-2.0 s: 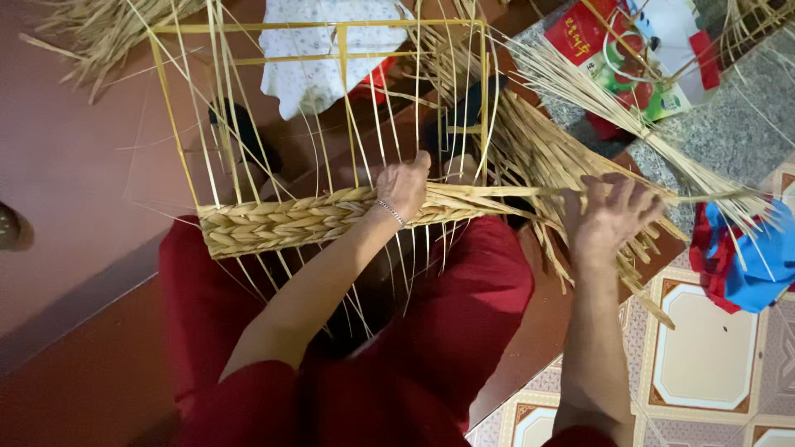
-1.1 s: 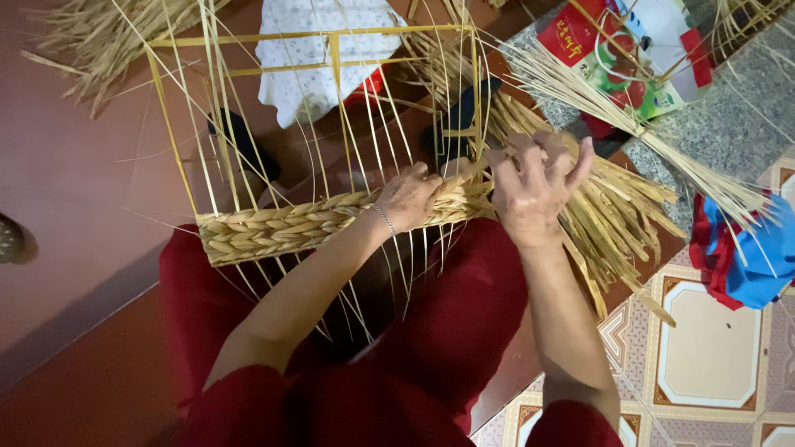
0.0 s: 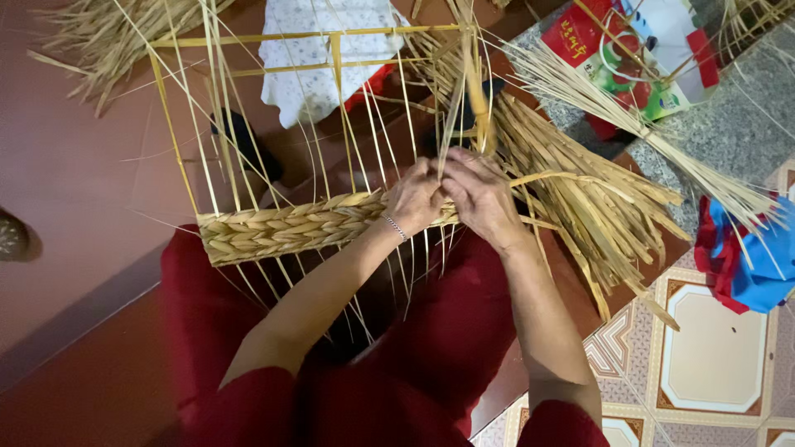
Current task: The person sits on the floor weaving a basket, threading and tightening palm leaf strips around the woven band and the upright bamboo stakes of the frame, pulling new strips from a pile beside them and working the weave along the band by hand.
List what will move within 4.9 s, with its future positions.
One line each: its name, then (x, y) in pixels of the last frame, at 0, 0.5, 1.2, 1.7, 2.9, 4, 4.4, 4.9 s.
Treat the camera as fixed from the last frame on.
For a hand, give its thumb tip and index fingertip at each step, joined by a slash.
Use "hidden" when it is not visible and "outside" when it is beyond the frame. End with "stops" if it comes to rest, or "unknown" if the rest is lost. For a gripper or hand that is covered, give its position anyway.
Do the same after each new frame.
long dried palm leaf strip: (478, 106) (505, 124) (528, 196) (544, 183) (502, 97) (416, 107) (414, 133) (479, 136)
left hand: (444, 192)/(447, 187) (436, 192)/(434, 193) (435, 178)/(426, 135) (431, 199)/(440, 184) (450, 166)/(446, 156) (446, 159)/(446, 150) (450, 190)/(449, 184) (449, 174)/(443, 149)
right hand: (444, 180)/(436, 167) (446, 181)/(461, 172) (543, 208)/(564, 216) (494, 234)/(492, 217) (462, 173)/(456, 167) (516, 175)/(534, 161) (468, 182)/(484, 179) (474, 200)/(482, 201)

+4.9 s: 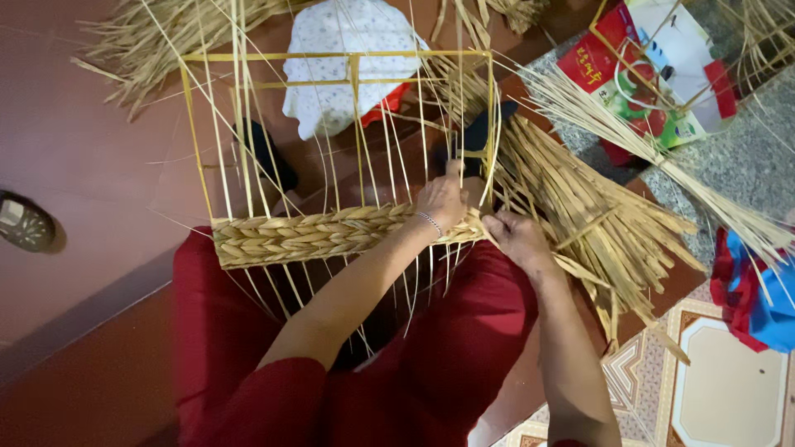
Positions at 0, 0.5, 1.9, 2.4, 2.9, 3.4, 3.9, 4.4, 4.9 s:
long dried palm leaf strip: (491, 155) (564, 246) (595, 192) (457, 128) (467, 159) (387, 173) (396, 176) (507, 247) (574, 180)
short dried palm leaf strip: hidden hidden hidden hidden (505, 149) (510, 165) (513, 181) (522, 198) (510, 214)
left hand: (460, 191)/(455, 167) (450, 214)/(467, 204) (469, 200)/(469, 190) (464, 192)/(458, 183) (472, 208)/(482, 193) (473, 215)/(466, 214) (471, 213)/(467, 214) (468, 192)/(455, 178) (459, 200)/(480, 188)
right hand: (483, 219)/(492, 220) (493, 233)/(508, 222) (675, 182)/(764, 188) (483, 186)/(489, 186) (487, 195)/(495, 182) (489, 189)/(496, 191) (487, 194)/(499, 188) (501, 200)/(506, 197) (527, 216)/(531, 217)

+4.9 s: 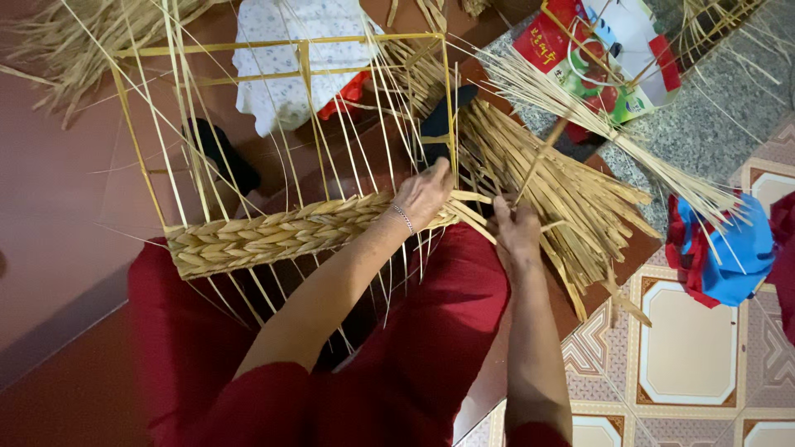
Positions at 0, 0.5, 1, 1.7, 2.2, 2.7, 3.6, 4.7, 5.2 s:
long dried palm leaf strip: (537, 159) (520, 206) (477, 85) (448, 70) (445, 105) (449, 107) (502, 177) (371, 131) (351, 139)
short dried palm leaf strip: (478, 197) (489, 199) (443, 126) (447, 126) (448, 142) (452, 156) (474, 202) (471, 202) (471, 176)
left hand: (428, 187)/(447, 174) (450, 209)/(460, 201) (440, 177)/(435, 179) (438, 181)/(441, 176) (444, 188)/(449, 182) (370, 218)/(380, 218) (383, 238)/(388, 234) (431, 180)/(436, 181) (416, 184)/(424, 185)
right hand: (494, 198)/(498, 199) (511, 201)/(516, 204) (452, 175)/(471, 166) (452, 171)/(453, 162) (453, 140)/(452, 144) (458, 143)/(452, 151) (547, 164)/(534, 150) (481, 176)/(479, 192) (465, 183)/(468, 184)

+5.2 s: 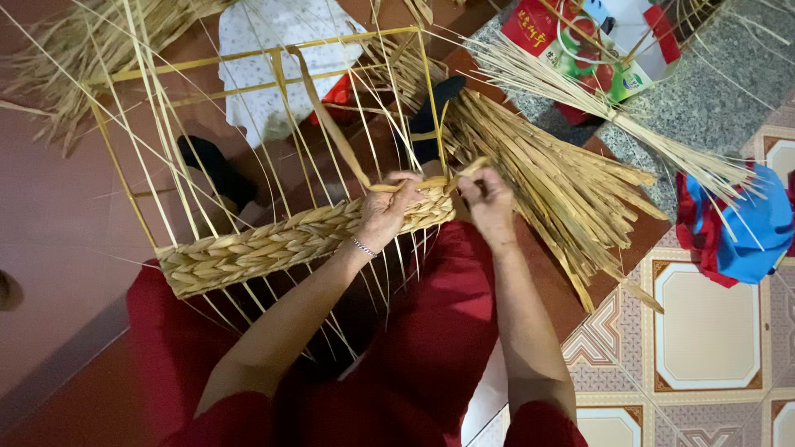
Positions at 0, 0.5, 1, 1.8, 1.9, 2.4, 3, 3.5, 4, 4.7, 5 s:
basket frame with woven band and stakes: (289, 174) (289, 176) (292, 179) (309, 174) (311, 171) (321, 162) (320, 165) (323, 160) (324, 160) (300, 175) (301, 174)
long dried palm leaf strip: (342, 143) (335, 154) (399, 245) (377, 242) (381, 244) (376, 222) (363, 245) (369, 220) (364, 199) (375, 46) (357, 115)
short dried palm leaf strip: (470, 169) (473, 159) (448, 192) (445, 198) (445, 199) (447, 200) (448, 195) (437, 194) (433, 176) (427, 166) (424, 165)
left hand: (411, 183)/(420, 183) (402, 191)/(413, 190) (433, 253)/(444, 229) (444, 168)/(440, 142) (448, 163)/(441, 141) (463, 164)/(456, 169) (424, 188)/(437, 199) (371, 202)/(371, 206) (316, 190)/(351, 200) (295, 225)/(280, 213) (389, 219)/(382, 200)
right hand: (462, 177)/(465, 179) (463, 161)/(465, 166) (445, 160)/(442, 155) (446, 161)/(434, 161) (447, 164)/(437, 163) (456, 177)/(454, 165) (457, 163)/(451, 167) (465, 161)/(466, 153) (456, 174)/(452, 164) (450, 161)/(454, 166) (445, 178)/(443, 174)

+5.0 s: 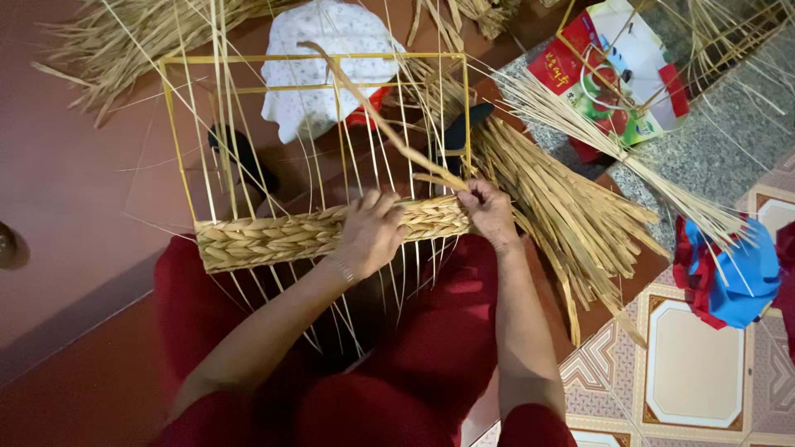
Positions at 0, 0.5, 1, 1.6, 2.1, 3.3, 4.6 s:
long dried palm leaf strip: (385, 127) (405, 99) (394, 112) (374, 128) (368, 160) (306, 201) (320, 217)
short dried palm leaf strip: (439, 181) (449, 217) (426, 237) (413, 245) (435, 214) hidden (437, 236)
left hand: (407, 226)/(402, 207) (430, 235)/(434, 235) (435, 170)/(436, 170) (433, 201)/(431, 149) (384, 187)/(391, 184) (367, 211)/(370, 216) (443, 219)/(448, 207)
right hand: (460, 196)/(458, 192) (466, 191)/(463, 190) (464, 190)/(465, 189) (451, 205)/(450, 191) (456, 183)/(460, 189) (455, 205)/(449, 189) (447, 194)/(437, 192)

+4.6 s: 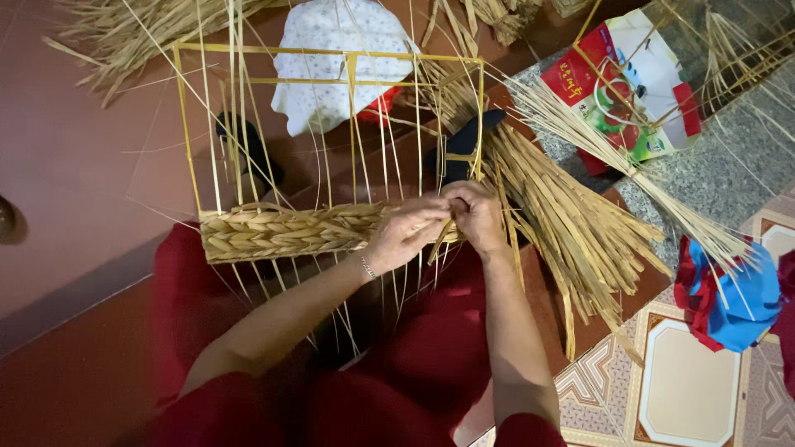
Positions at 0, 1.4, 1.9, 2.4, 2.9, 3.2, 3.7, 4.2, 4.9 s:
long dried palm leaf strip: (329, 214) (329, 235) (329, 235) (329, 235) (329, 235) (330, 219) (320, 220) stops
short dried palm leaf strip: (440, 240) (440, 223) (440, 223) (440, 220) (438, 227) (437, 230) (438, 240) stops
long curved palm leaf strip: (509, 230) (512, 286) (254, 358) (273, 170) (227, 194) (235, 195) (246, 197) (257, 196) (259, 193)
left hand: (447, 223)/(453, 211) (403, 262)/(417, 238) (344, 230)/(360, 225) (229, 210)/(250, 179) (352, 233)/(356, 203) (414, 258)/(416, 252) (427, 195)/(425, 192) (452, 205)/(444, 201) (451, 204)/(446, 202)
right hand: (452, 198)/(442, 195) (537, 303)/(531, 298) (374, 336)/(363, 312) (442, 226)/(436, 225) (444, 231)/(436, 231) (462, 224)/(452, 225) (461, 188)/(460, 182) (469, 206)/(473, 203) (469, 208)/(472, 205)

